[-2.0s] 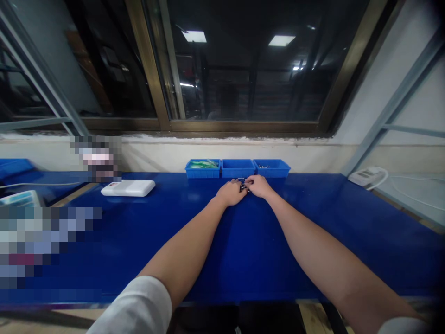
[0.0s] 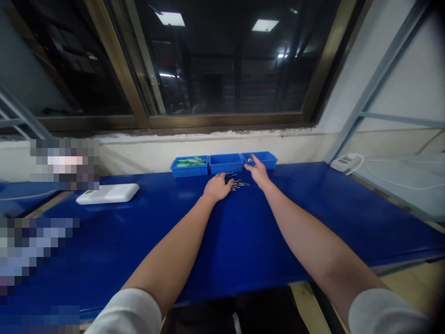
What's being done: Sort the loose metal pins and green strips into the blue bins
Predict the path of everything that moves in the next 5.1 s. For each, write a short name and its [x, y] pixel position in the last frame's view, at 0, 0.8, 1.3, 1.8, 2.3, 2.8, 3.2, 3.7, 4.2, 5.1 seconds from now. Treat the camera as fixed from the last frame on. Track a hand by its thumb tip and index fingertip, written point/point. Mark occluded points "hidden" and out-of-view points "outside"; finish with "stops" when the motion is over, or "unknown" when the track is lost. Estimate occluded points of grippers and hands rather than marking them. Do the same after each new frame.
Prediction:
thin metal pin: hidden hidden hidden hidden [233, 176] [232, 174] [246, 160] [253, 161] hidden hidden
left hand: [233, 180]/[227, 175] [241, 190]/[234, 177] [227, 178]/[225, 169] [240, 188]/[236, 175] [228, 176]/[231, 173] [228, 173]/[230, 175] [220, 173]/[224, 171] [227, 178]/[224, 175] [224, 177]/[224, 175] [228, 175]/[230, 178]
right hand: [246, 165]/[250, 154] [239, 178]/[236, 179] [237, 178]/[236, 179] [238, 179]/[237, 180] [235, 175]/[233, 177] [236, 172]/[234, 173] [253, 161]/[250, 160] [257, 159]/[253, 158] [237, 180]/[238, 182] [234, 170]/[236, 178]

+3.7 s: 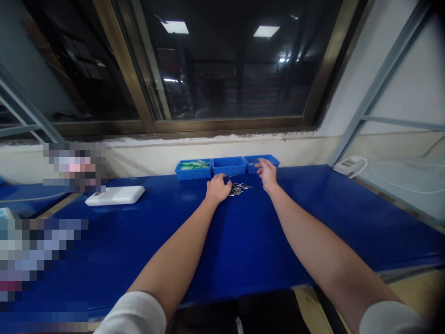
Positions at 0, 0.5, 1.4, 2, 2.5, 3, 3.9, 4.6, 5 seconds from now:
thin metal pin: hidden hidden [234, 177] [237, 174] [256, 164] hidden hidden hidden hidden
left hand: [230, 181]/[227, 177] [226, 179]/[227, 178] [230, 178]/[233, 181] [231, 177]/[231, 175] [226, 179]/[226, 173] [225, 179]/[228, 175] [238, 187]/[237, 184] [237, 187]/[237, 180] [231, 179]/[233, 179]
right hand: [259, 162]/[256, 161] [240, 183]/[241, 185] [236, 173]/[239, 181] [244, 165]/[243, 172] [273, 156]/[264, 157] unknown

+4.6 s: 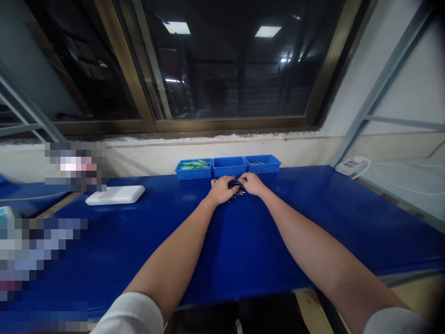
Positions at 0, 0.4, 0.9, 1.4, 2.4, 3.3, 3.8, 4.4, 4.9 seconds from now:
thin metal pin: [238, 180] [236, 177] [245, 169] hidden hidden hidden hidden hidden hidden
thin metal pin: hidden hidden hidden hidden hidden [235, 177] [236, 176] [255, 164] hidden
left hand: [237, 187]/[238, 180] [231, 179]/[234, 179] [228, 176]/[230, 175] [225, 177]/[227, 174] [231, 184]/[233, 180] [234, 180]/[236, 179] [232, 178]/[233, 180] [222, 177]/[225, 173] [223, 181]/[225, 177]
right hand: [239, 179]/[238, 183] [239, 172]/[240, 182] [250, 164]/[248, 168] [254, 164]/[253, 163] [240, 185]/[236, 185] [235, 173]/[238, 184] [237, 173]/[238, 175] [260, 162]/[259, 157] [246, 183]/[244, 181]

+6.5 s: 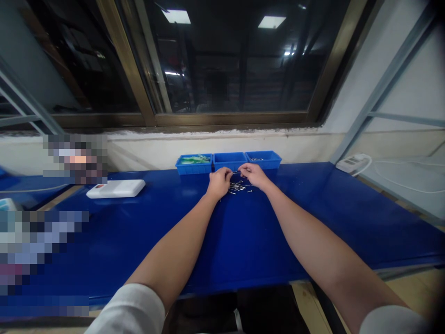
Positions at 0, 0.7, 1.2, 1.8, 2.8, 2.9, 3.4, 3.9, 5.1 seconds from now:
thin metal pin: [236, 173] [257, 159] hidden hidden hidden hidden hidden hidden hidden
thin metal pin: hidden hidden hidden hidden [237, 173] [238, 173] [261, 158] hidden hidden
right hand: [240, 170]/[238, 172] [264, 156]/[262, 153] [260, 159]/[258, 160] [245, 182]/[244, 183] [241, 169]/[240, 174] [243, 167]/[242, 173] [273, 148]/[260, 153] [250, 165]/[250, 167] [238, 170]/[239, 177]

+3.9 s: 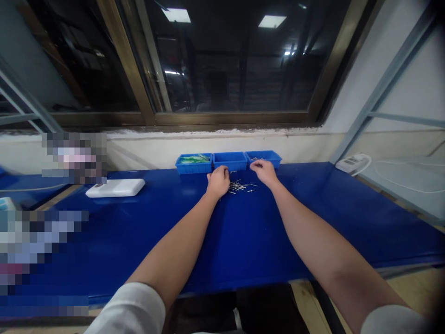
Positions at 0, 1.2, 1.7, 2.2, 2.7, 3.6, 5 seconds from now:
left hand: [226, 171]/[229, 169] [235, 175]/[235, 176] [233, 172]/[234, 176] [228, 172]/[229, 169] [232, 178]/[233, 178] [233, 178]/[234, 175] [230, 174]/[232, 171]
right hand: [250, 165]/[250, 167] [238, 169]/[238, 176] [238, 170]/[238, 172] [240, 170]/[241, 158] [240, 177]/[235, 172] [246, 176]/[242, 177] [242, 174]/[240, 174]

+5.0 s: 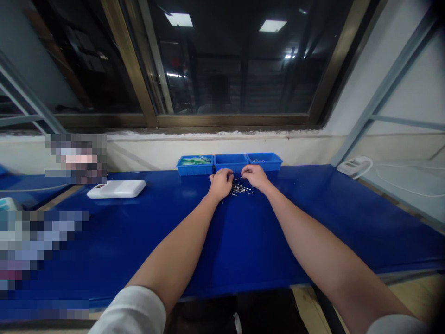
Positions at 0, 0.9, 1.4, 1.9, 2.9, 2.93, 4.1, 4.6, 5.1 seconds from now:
thin metal pin: hidden hidden hidden [237, 175] [243, 167] [245, 166] hidden hidden hidden
left hand: [231, 176]/[233, 173] [232, 180]/[234, 179] [231, 181]/[236, 182] [233, 178]/[237, 177] [232, 172]/[232, 178] [232, 172]/[233, 178] [220, 170]/[220, 170] [223, 169]/[222, 169] [235, 174]/[234, 170]
right hand: [244, 176]/[241, 176] [240, 176]/[241, 161] [237, 180]/[235, 180] [239, 171]/[239, 179] [254, 156]/[246, 166] [258, 155]/[248, 165] [219, 201]/[224, 197] [233, 179]/[231, 179] [239, 170]/[239, 179]

